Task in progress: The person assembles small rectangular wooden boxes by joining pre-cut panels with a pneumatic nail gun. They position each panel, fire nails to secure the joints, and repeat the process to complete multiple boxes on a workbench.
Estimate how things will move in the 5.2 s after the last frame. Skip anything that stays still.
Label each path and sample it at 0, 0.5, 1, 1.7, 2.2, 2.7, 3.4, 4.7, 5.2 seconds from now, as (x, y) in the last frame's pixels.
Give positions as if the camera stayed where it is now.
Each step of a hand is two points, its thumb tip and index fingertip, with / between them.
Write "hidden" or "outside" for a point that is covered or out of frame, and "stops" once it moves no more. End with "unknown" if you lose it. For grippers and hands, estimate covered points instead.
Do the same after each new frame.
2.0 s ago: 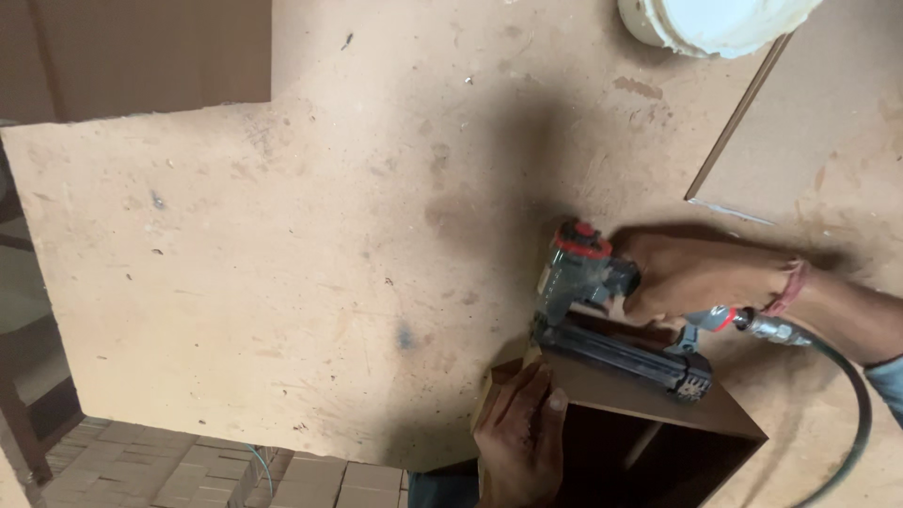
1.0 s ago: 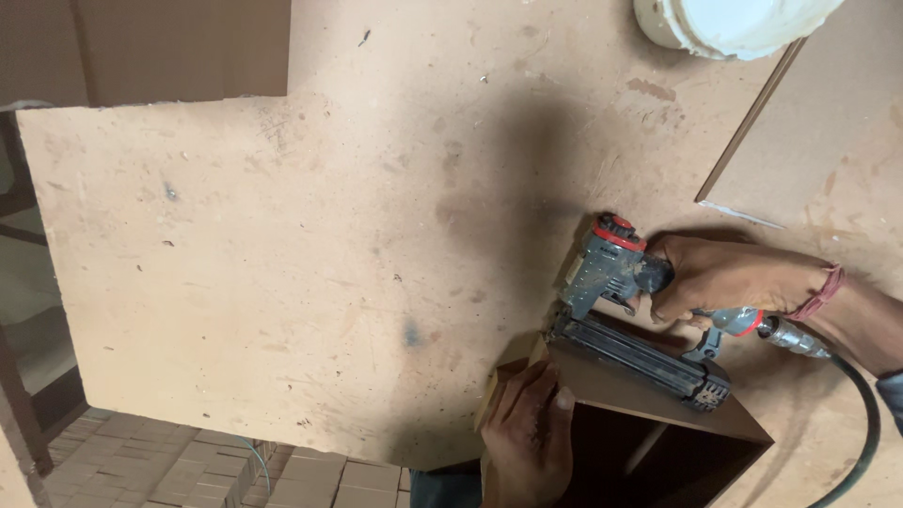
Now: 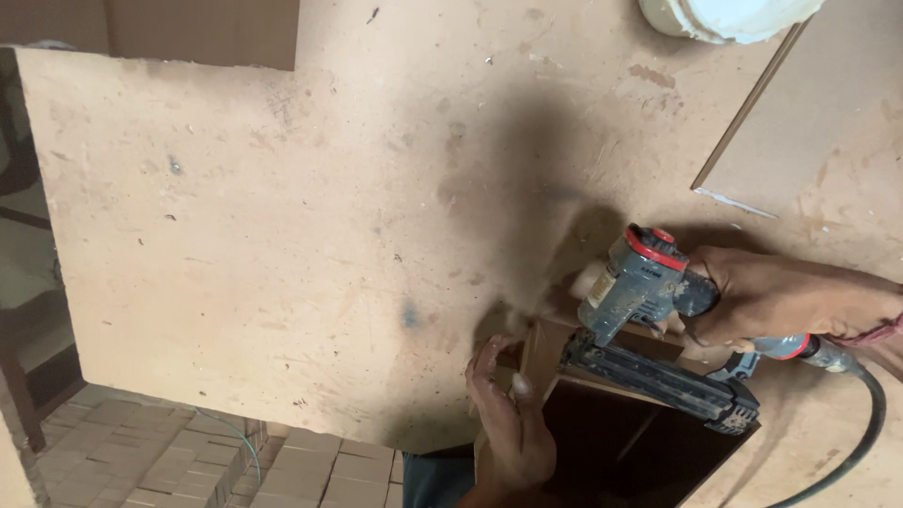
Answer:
pneumatic nail gun: (663, 317) (661, 323) (657, 339) (421, 406) (439, 392) (443, 395) (439, 414) outside outside
assembled wooden box frame: (621, 430) (620, 435) (591, 453) (569, 476) (569, 476) (569, 476) (569, 476) (587, 459) (615, 462)
left hand: (519, 377)/(500, 341) (517, 374)/(500, 339) (497, 383)/(486, 349) (376, 371)/(398, 343) (404, 344)/(436, 335) (405, 342)/(438, 340) (404, 359)/(431, 362) (439, 454)/(484, 461) (481, 463)/(517, 487)
right hand: (696, 350)/(678, 325) (693, 347)/(690, 337) (708, 380)/(662, 362) (359, 458)/(433, 400) (377, 425)/(450, 391) (375, 429)/(453, 400) (365, 447)/(449, 424) outside outside

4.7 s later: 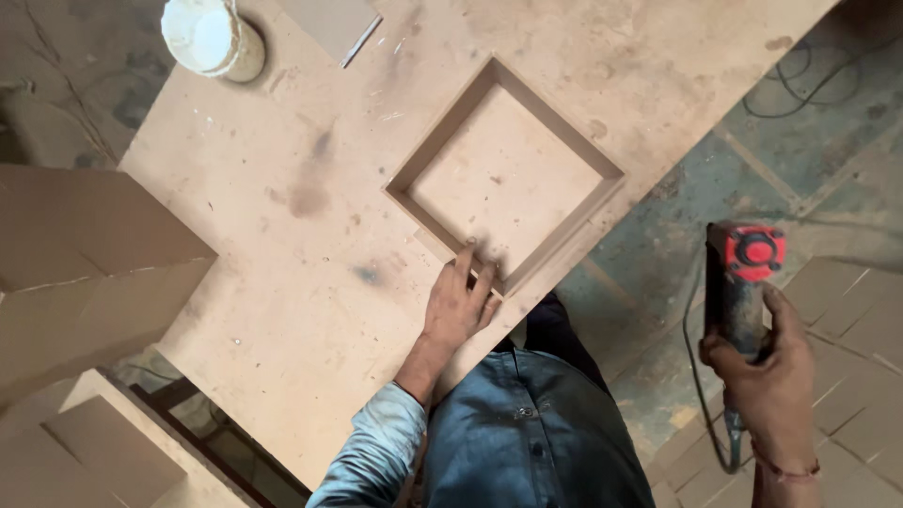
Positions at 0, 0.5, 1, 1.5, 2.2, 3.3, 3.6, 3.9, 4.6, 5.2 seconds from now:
pneumatic nail gun: (742, 296) (621, 333) (543, 311) (541, 308) (553, 309) (571, 323) (502, 331) (500, 330) (499, 329) (498, 322)
assembled wooden box frame: (504, 176) (500, 154) (485, 165) (486, 165) (493, 160) (499, 178) stops
left hand: (495, 298)/(493, 261) (502, 265)/(537, 242) (503, 257)/(532, 229) (505, 257)/(534, 229) (514, 250)/(539, 224) (489, 243)/(498, 221) (474, 318)/(460, 302) (477, 312)/(463, 300) (474, 310)/(463, 296) (473, 308)/(461, 290)
right hand: (709, 338)/(753, 285) (603, 337)/(611, 322) (536, 326)/(528, 311) (531, 326)/(526, 311) (538, 328)/(535, 310) (557, 343)/(556, 306) (468, 372)/(499, 324) (472, 367)/(498, 329) (472, 367)/(504, 325) (477, 366)/(506, 315)

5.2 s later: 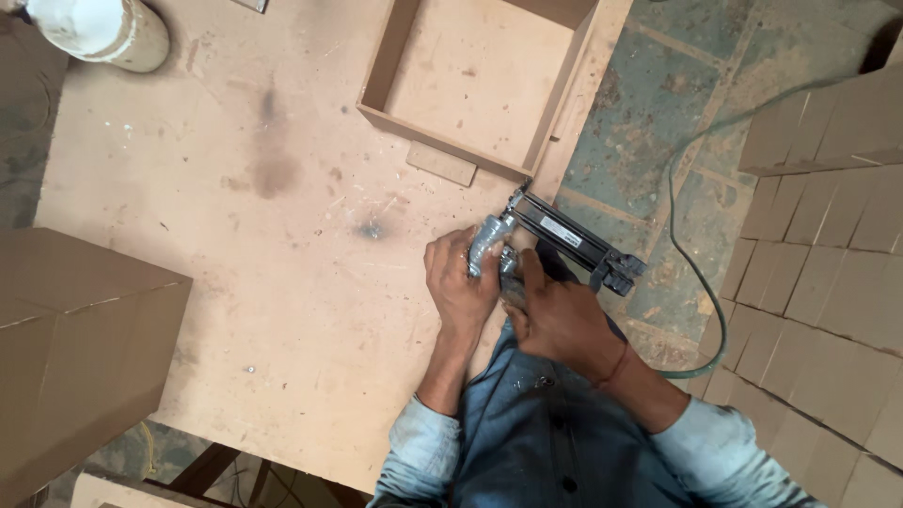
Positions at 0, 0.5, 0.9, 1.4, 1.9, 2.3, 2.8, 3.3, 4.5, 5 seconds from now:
pneumatic nail gun: (543, 251) (731, 163) outside outside outside stops
assembled wooden box frame: (477, 80) (477, 80) (477, 80) (477, 80) (508, 121) (89, 207) outside outside outside outside
left hand: (495, 245)/(476, 227) (497, 234)/(402, 188) (511, 241)/(422, 157) (472, 241)/(468, 230) (460, 253)/(426, 249) outside outside outside unknown
right hand: (511, 309)/(530, 244) (714, 192)/(755, 121) outside outside (575, 23)/outside (126, 184)/(28, 60) outside outside outside outside

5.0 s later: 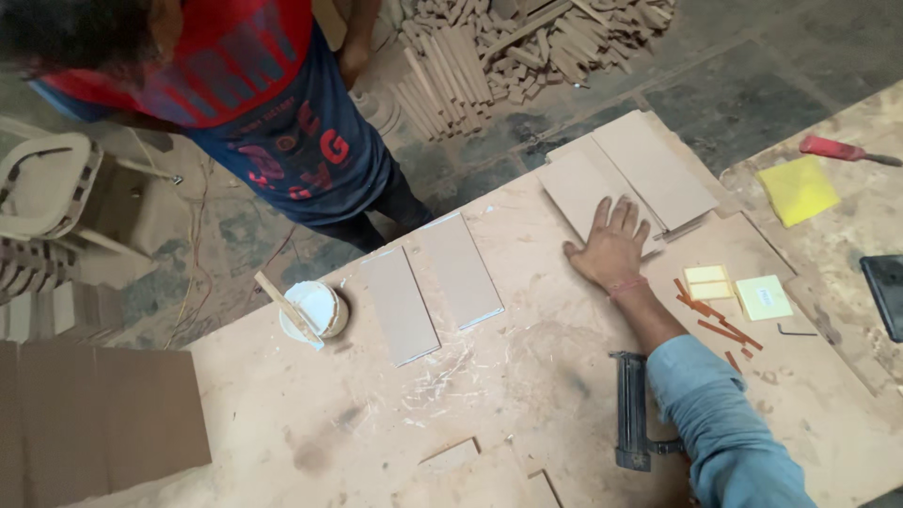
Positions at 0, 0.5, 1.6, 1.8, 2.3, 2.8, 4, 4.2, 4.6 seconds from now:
plain wooden side panel: (590, 190) (597, 191) outside outside outside outside outside stops
plain wooden side panel: hidden hidden (542, 491) outside (531, 503) (531, 503) outside outside outside
glue-edged wooden panel: (401, 305) (401, 305) (401, 305) (401, 305) (395, 295) (410, 387) (450, 460) (450, 460) (443, 466)
right hand: (568, 242)/(614, 194) (586, 237)/(623, 197) (548, 507)/(567, 503) (521, 459)/(536, 430) (385, 329)/(426, 284) (458, 378)/(440, 361) (532, 464)/(534, 428) (521, 458)/(505, 421) (520, 461)/(504, 426)

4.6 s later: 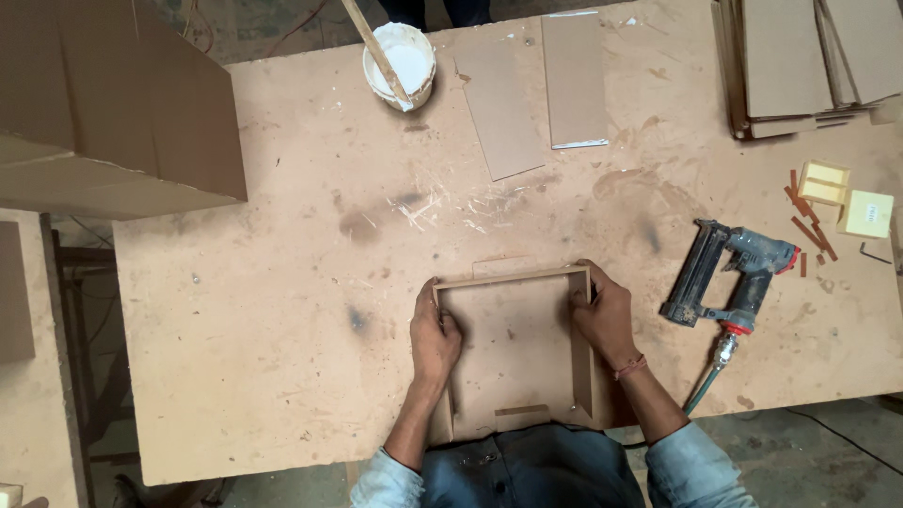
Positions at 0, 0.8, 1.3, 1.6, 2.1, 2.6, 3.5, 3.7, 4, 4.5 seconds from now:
plain wooden side panel: (446, 363) (445, 362) (445, 358) (447, 359) (429, 360) (438, 330) (423, 307) (426, 312) (426, 315) (428, 324)
plain wooden side panel: (584, 346) (586, 344) (584, 342) (565, 348) stops
glue-edged wooden panel: (501, 113) (501, 113) (501, 113) (501, 113) (516, 139) (686, 502) (485, 399) (486, 400) (494, 396) (496, 395)
left hand: (439, 323)/(434, 282) (439, 319)/(434, 275) (441, 316)/(435, 274) (455, 306)/(421, 275) (366, 371)/(353, 348) (413, 410)/(446, 353) (400, 413)/(423, 375) (407, 412)/(425, 381) (420, 406)/(427, 380) (434, 433)/(446, 382)
right hand: (579, 297)/(574, 263) (580, 294)/(573, 264) (579, 291)/(573, 260) (527, 185)/(545, 135) (539, 140)/(526, 129) (665, 487)/(664, 476) (479, 397)/(481, 396) (479, 395)/(478, 400) (484, 385)/(486, 397) (518, 408)/(515, 398)

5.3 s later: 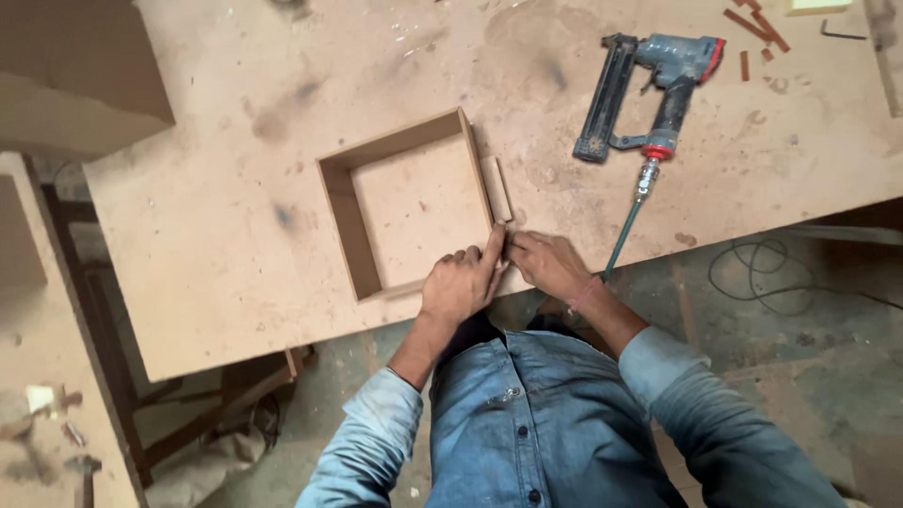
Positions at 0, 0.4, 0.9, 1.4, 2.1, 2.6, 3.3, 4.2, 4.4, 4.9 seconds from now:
pneumatic nail gun: (649, 93) (649, 93) (649, 144) (586, 255) (586, 259) (587, 257) (594, 256) (556, 274) (553, 268) (549, 268)
plain wooden side panel: (430, 286) (420, 280) (423, 276) (428, 273) (429, 276) (429, 274) (430, 271) (442, 258) stops
glue-edged wooden panel: (480, 176) (478, 173) (481, 164) (487, 163) (486, 167) (484, 164) stops
left hand: (502, 262)/(498, 218) (500, 260)/(497, 215) (508, 252)/(503, 206) (513, 251)/(511, 205) (516, 253)/(512, 206) (521, 250)/(511, 203) (510, 226)/(503, 184) (526, 282)/(516, 282) (520, 274)/(517, 283) (515, 274)/(512, 278)
right hand: (521, 257)/(515, 253) (611, 180)/(612, 165) (662, 165)/(657, 159) (596, 269)/(580, 256) (596, 277)/(581, 260) (600, 280)/(589, 259) (607, 281)/(592, 263) (553, 341)/(551, 279) (553, 335)/(550, 273) (545, 333)/(546, 279)

